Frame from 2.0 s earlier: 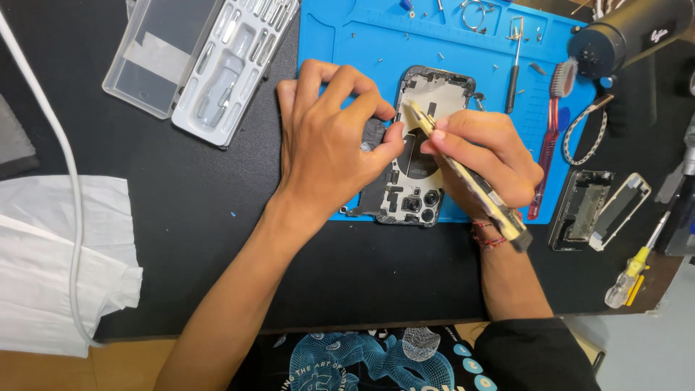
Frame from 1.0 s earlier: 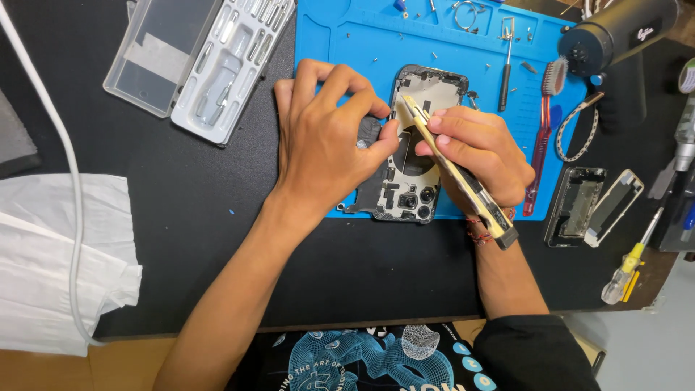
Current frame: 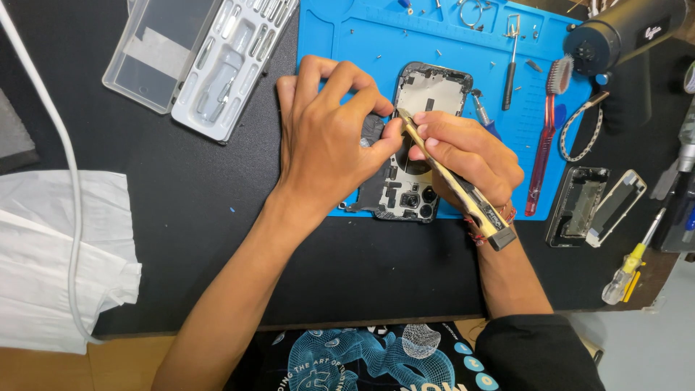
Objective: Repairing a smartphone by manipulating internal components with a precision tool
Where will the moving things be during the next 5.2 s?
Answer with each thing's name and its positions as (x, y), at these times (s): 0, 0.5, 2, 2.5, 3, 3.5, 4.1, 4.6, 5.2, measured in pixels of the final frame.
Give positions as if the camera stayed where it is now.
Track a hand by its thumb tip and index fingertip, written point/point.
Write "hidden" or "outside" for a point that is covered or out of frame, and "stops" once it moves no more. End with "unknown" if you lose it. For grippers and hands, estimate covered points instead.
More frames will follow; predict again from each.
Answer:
yellow utility knife: (453, 178) (446, 178) (443, 178) (441, 178) (483, 161) (476, 154) (448, 172) (453, 162) (447, 172)
right hand: (413, 140)/(428, 143) (417, 144)/(424, 142) (419, 144)/(428, 143) (417, 144)/(424, 142) (444, 135)/(460, 131) (446, 128)/(455, 112) (423, 132)/(425, 139) (434, 120)/(439, 125) (418, 137)/(419, 137)

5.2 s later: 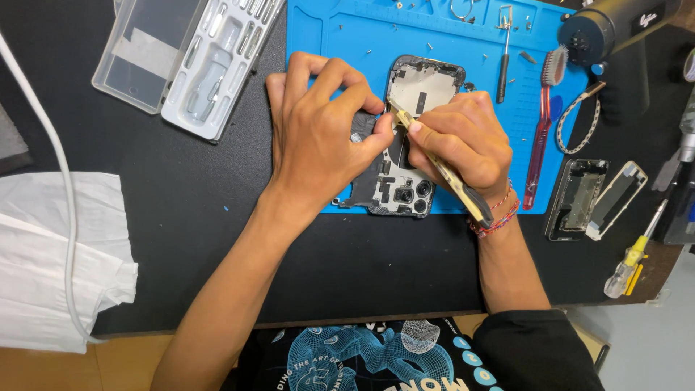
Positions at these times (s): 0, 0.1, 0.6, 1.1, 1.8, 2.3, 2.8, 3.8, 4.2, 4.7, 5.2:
yellow utility knife: (441, 165) (439, 166) (443, 163) (441, 163) (599, 115) (535, 123) (533, 95) stops
blue-handled pry tool: (469, 87) (469, 87) (469, 87) (469, 87) (469, 87) (469, 87) (471, 116) (447, 152) (470, 125) (444, 113) (430, 111)
left hand: (384, 114)/(370, 116) (384, 114)/(370, 116) (386, 112)/(370, 117) (384, 113)/(371, 117) (393, 117)/(401, 98) (408, 122)/(419, 118) (409, 123)/(416, 122) (390, 121)/(387, 101) (387, 116)/(380, 109) (385, 116)/(375, 110) (381, 109)/(371, 103)
right hand: (409, 130)/(410, 130) (407, 142)/(413, 129) (410, 137)/(414, 132) (409, 137)/(414, 131) (566, 105)/(527, 135) (553, 113)/(576, 132) (520, 136)/(530, 139) (454, 177)/(467, 157) (482, 138)/(488, 128) (450, 119)/(451, 118) (428, 108)/(429, 108)

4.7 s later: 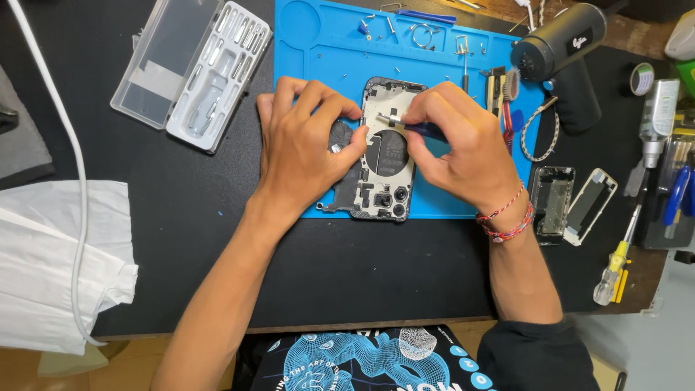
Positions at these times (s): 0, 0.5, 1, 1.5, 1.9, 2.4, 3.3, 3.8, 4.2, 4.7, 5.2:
blue-handled pry tool: (419, 127) (406, 125) stops
right hand: (415, 127)/(415, 125) (397, 118)/(396, 118) (392, 116)/(396, 118) (386, 120)/(395, 115) (390, 119)/(395, 121) (387, 121)/(396, 119) (386, 122)/(397, 119) (389, 121)/(397, 121) (389, 118)/(392, 123) (385, 118)/(396, 118) (391, 120)/(394, 125)

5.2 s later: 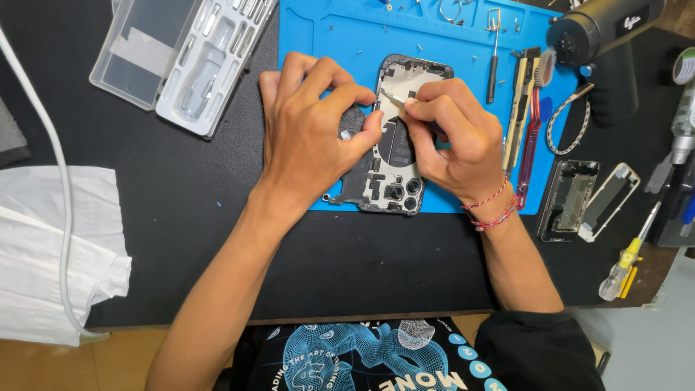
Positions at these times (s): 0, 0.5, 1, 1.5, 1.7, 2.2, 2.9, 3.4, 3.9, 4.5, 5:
blue-handled pry tool: (418, 114) (420, 117) (420, 116) (405, 107) (403, 108) (405, 106) (418, 110) (415, 115) (421, 117) (421, 122) (419, 123)
left hand: (375, 109)/(368, 105) (378, 111)/(368, 107) (378, 112)/(371, 108) (371, 111)/(367, 109) (370, 111)/(366, 109) (372, 109)/(365, 108) (375, 113)/(365, 109) (371, 112)/(364, 111) (375, 113)/(363, 113) (377, 112)/(368, 112) (373, 112)/(362, 118)
right hand: (410, 108)/(414, 114) (403, 111)/(418, 111) (405, 110)/(405, 101) (413, 108)/(398, 112) (413, 106)/(399, 113) (409, 106)/(395, 116) (407, 105)/(401, 97) (402, 103)/(397, 105) (399, 103)/(397, 104) (404, 105)/(398, 110) (398, 102)/(397, 108)

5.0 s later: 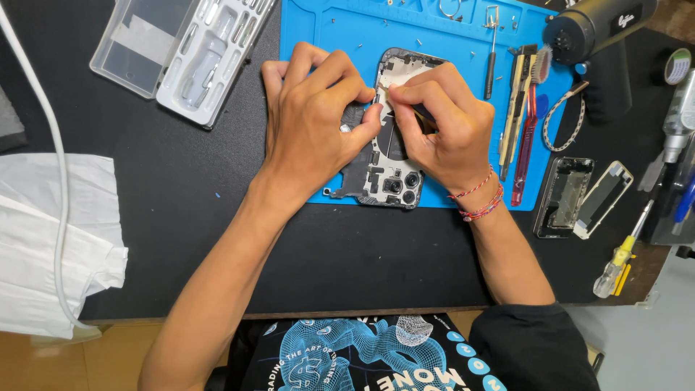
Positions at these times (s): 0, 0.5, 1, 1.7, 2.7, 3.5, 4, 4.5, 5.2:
blue-handled pry tool: (418, 112) (416, 106) (415, 111) (412, 101) (409, 100) (417, 99) (417, 98) (420, 98) (423, 103)
left hand: (373, 101)/(362, 106) (373, 102)/(362, 105) (373, 101)/(364, 103) (377, 101)/(360, 105) (374, 99)/(360, 105) (375, 102)/(368, 91) stops
right hand: (398, 91)/(396, 97) (387, 85)/(393, 90) (397, 94)/(396, 97) (387, 83)/(390, 89) (385, 82)/(388, 88) (396, 90)/(398, 83) (394, 87)/(398, 80) stops

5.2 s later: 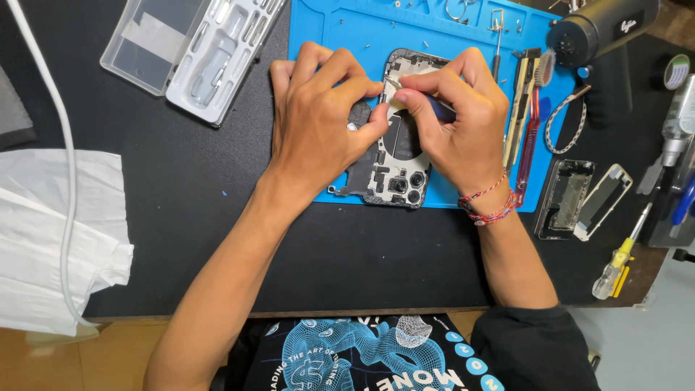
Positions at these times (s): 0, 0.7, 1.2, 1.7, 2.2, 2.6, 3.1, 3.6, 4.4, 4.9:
blue-handled pry tool: (429, 103) (424, 100) (426, 98) (422, 101) (424, 98) (425, 97) (424, 96) (419, 87) (426, 96) (425, 91)
left hand: (382, 102)/(374, 95) (383, 103)/(366, 107) (381, 103)/(369, 100) (380, 102)/(370, 95) (382, 103)/(372, 97) (383, 103)/(373, 96) (382, 103)/(371, 97) (382, 103)/(373, 96) (381, 102)/(372, 95) (380, 102)/(382, 74)
right hand: (400, 85)/(405, 81) (400, 91)/(404, 84) (403, 87)/(406, 83) (396, 88)/(403, 87) (400, 88)/(401, 81) (400, 88)/(403, 81) (401, 85)/(402, 78) (418, 75)/(399, 86) (397, 87)/(400, 80) (409, 77)/(392, 88)

